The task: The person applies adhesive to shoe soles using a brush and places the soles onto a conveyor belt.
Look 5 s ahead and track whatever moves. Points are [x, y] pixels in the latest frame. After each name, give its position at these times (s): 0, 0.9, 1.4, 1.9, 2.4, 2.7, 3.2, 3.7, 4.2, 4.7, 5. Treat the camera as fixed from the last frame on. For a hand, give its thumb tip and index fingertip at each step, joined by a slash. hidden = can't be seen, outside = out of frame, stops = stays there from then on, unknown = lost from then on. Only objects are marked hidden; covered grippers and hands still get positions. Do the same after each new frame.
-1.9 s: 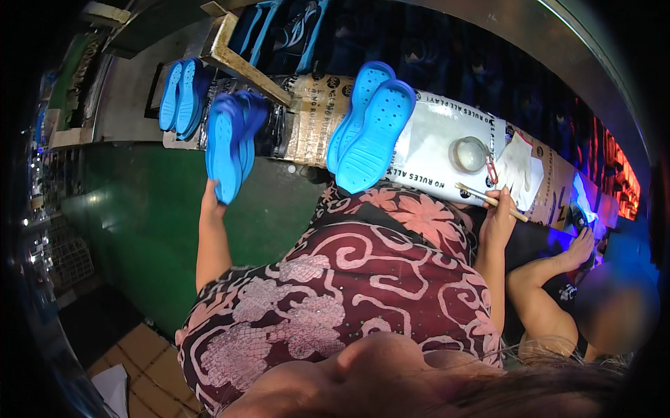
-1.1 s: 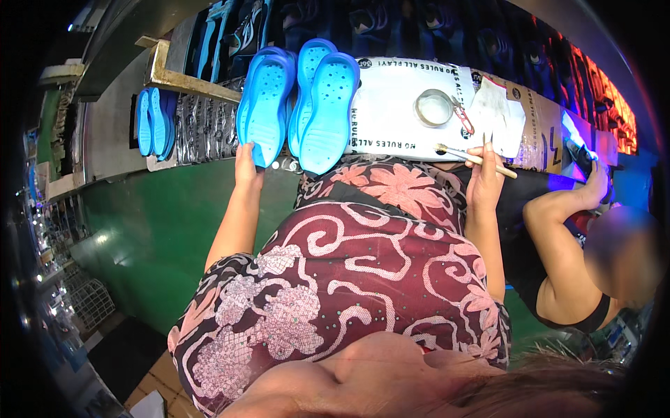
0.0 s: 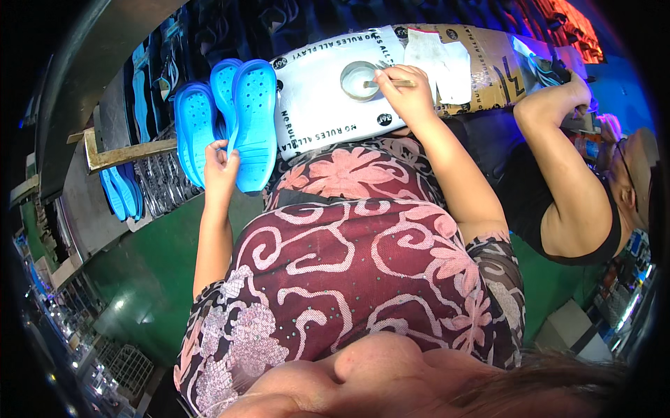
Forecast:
wooden-handled glue brush: [392, 84] [413, 84] [393, 129] [387, 128] [389, 126] [376, 134] [382, 139] [404, 128] [382, 127] [427, 130] [428, 130]
blue shoe sole: [253, 123] [225, 105] [249, 53] [254, 56] [257, 63] [259, 67] [242, 79] [273, 69] [295, 70] [286, 32] hidden
left hand: [234, 153]/[226, 147] [248, 150]/[243, 130] [292, 107]/[274, 85] [300, 108]/[279, 82] unknown
right hand: [378, 76]/[382, 81] [410, 68]/[397, 76] [393, 113]/[380, 118] [375, 111]/[371, 120] [373, 111]/[374, 118] [364, 121]/[365, 127] [367, 123]/[367, 130] [396, 107]/[387, 118] [370, 113]/[371, 122] [425, 113]/[417, 122] [435, 116]/[422, 125]

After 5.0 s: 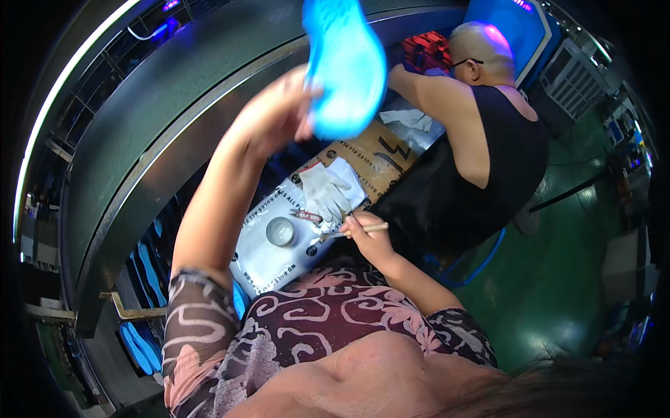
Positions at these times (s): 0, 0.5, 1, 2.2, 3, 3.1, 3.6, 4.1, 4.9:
wooden-handled glue brush: [351, 232] [347, 228] [328, 233] [306, 218] [308, 249] [304, 250] [308, 245] [308, 250] [307, 251]
blue shoe sole: [345, 65] outside hidden hidden hidden hidden hidden hidden hidden
blue shoe sole: hidden hidden [194, 314] [187, 310] [208, 236] [211, 236] [215, 238] [215, 240] [215, 249]
left hand: [314, 84]/[323, 76] [225, 174]/[217, 157] [194, 349]/[182, 345] [195, 341]/[196, 328] [246, 269]/[229, 259] [248, 268]/[229, 258] [252, 270]/[233, 260] [253, 272]/[234, 262] [253, 273]/[240, 265]
right hand: [348, 220]/[346, 231] [342, 217]/[337, 227] [321, 223]/[319, 237] [297, 213]/[299, 216] [297, 240]/[296, 247] [292, 245]/[295, 251] [293, 240]/[298, 247] [291, 245]/[297, 249] [291, 247]/[298, 253]

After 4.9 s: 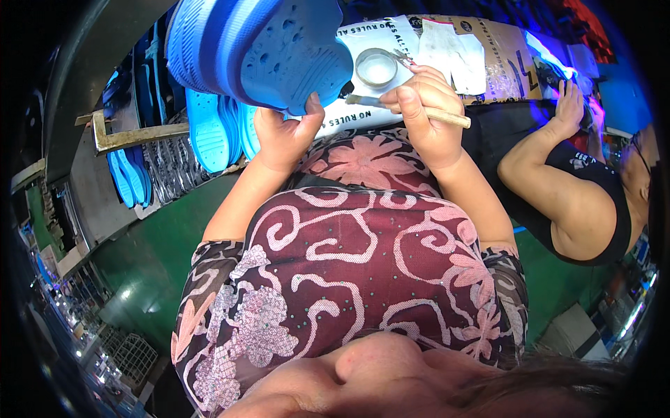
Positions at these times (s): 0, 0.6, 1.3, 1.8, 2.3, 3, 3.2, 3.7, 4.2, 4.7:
wooden-handled glue brush: [408, 109] [452, 106] [458, 117] [427, 105] [427, 101] [429, 98] [417, 106] [406, 107] [395, 110] [386, 115]
blue shoe sole: [274, 52] outside hidden hidden hidden hidden hidden hidden hidden hidden
blue shoe sole: [248, 127] [248, 127] [248, 127] [248, 127] [236, 107] [228, 59] [250, 34] [265, 32] [271, 40] [257, 47]
left hand: [313, 97]/[302, 81] [301, 74]/[273, 45] unknown
right hand: [394, 91]/[393, 103] [447, 84]/[436, 96] [464, 100]/[446, 108] [428, 89]/[411, 98] [432, 82]/[415, 96] [438, 75]/[416, 91] [414, 84]/[398, 100] [393, 88]/[390, 102] [375, 97]/[382, 104] [366, 103]/[377, 109]

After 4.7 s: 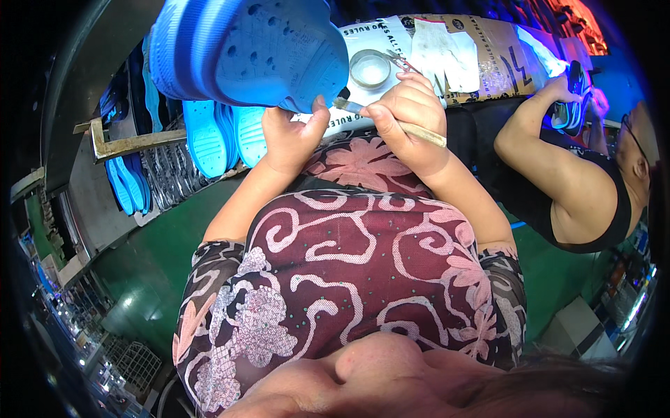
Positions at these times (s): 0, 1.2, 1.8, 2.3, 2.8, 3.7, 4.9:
wooden-handled glue brush: [390, 120] [455, 122] [440, 122] [433, 83] [404, 77] [393, 120] [384, 125]
blue shoe sole: hidden hidden hidden [195, 124] [208, 131] [265, 53] [256, 68]
right hand: [372, 109]/[382, 114] [474, 109]/[451, 117] [448, 107]/[428, 115] [440, 75]/[425, 84] [392, 68]/[397, 73] [387, 102]/[377, 110] [368, 115]/[371, 121]

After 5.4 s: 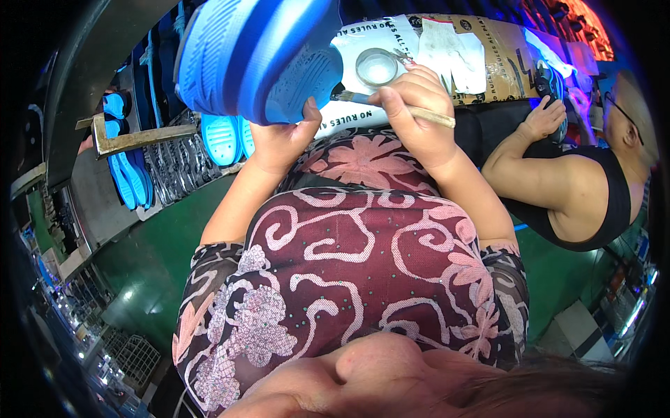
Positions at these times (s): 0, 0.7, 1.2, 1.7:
wooden-handled glue brush: [398, 108] [405, 107] [409, 111] [426, 112]
blue shoe sole: [267, 61] [278, 60] [288, 75] [320, 63]
left hand: [311, 102]/[304, 78] [315, 105]/[312, 90] [314, 103]/[311, 85] [321, 93]/[317, 66]
right hand: [382, 93]/[383, 103] [387, 90]/[390, 98] [387, 93]/[390, 105] [403, 91]/[403, 101]

